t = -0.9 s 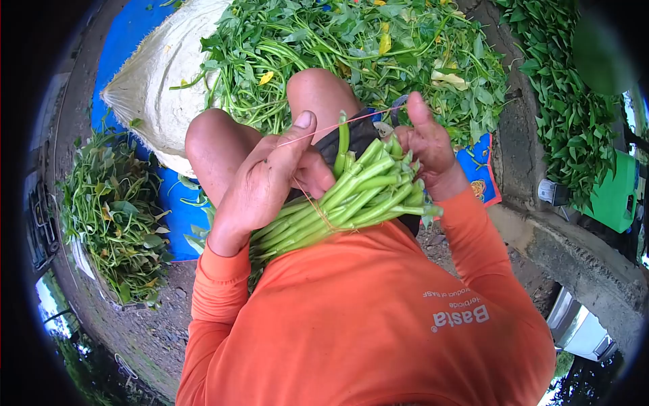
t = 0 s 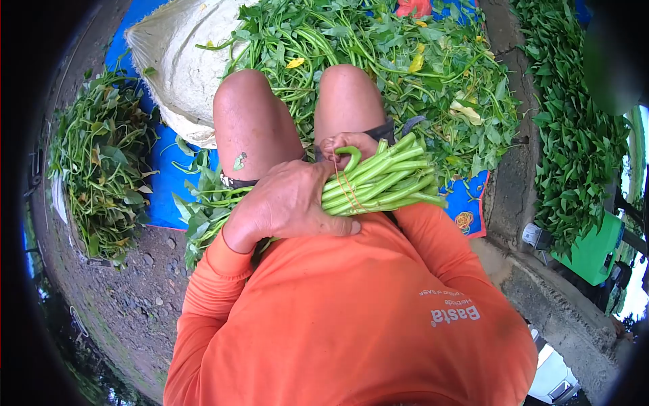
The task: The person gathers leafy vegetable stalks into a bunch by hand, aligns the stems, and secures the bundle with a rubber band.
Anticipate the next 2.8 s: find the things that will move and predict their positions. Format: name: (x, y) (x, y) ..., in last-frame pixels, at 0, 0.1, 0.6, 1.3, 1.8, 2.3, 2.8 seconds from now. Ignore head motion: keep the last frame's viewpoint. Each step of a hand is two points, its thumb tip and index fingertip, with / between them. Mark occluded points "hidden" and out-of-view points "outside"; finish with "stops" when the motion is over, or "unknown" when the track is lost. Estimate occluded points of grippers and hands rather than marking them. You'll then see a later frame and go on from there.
bunch of green leafy stalks: (309, 198) (310, 197) (307, 183) (312, 165) (316, 164) (317, 165) (322, 165)
orange rubber band: (347, 190) (350, 187) (369, 163) (367, 151) (368, 153) (368, 156) (371, 163)
left hand: (352, 231)/(330, 180) (353, 220)/(329, 173) (362, 189)/(342, 154) (356, 175)/(358, 129) (356, 174)/(362, 132) (355, 176)/(358, 133) (362, 177)/(380, 140)
right hand: (329, 143)/(327, 157) (378, 135)/(349, 141) (379, 144)/(367, 133) (395, 138)/(383, 117) (394, 153)/(395, 128) (390, 165)/(402, 148) (406, 147)/(411, 144)

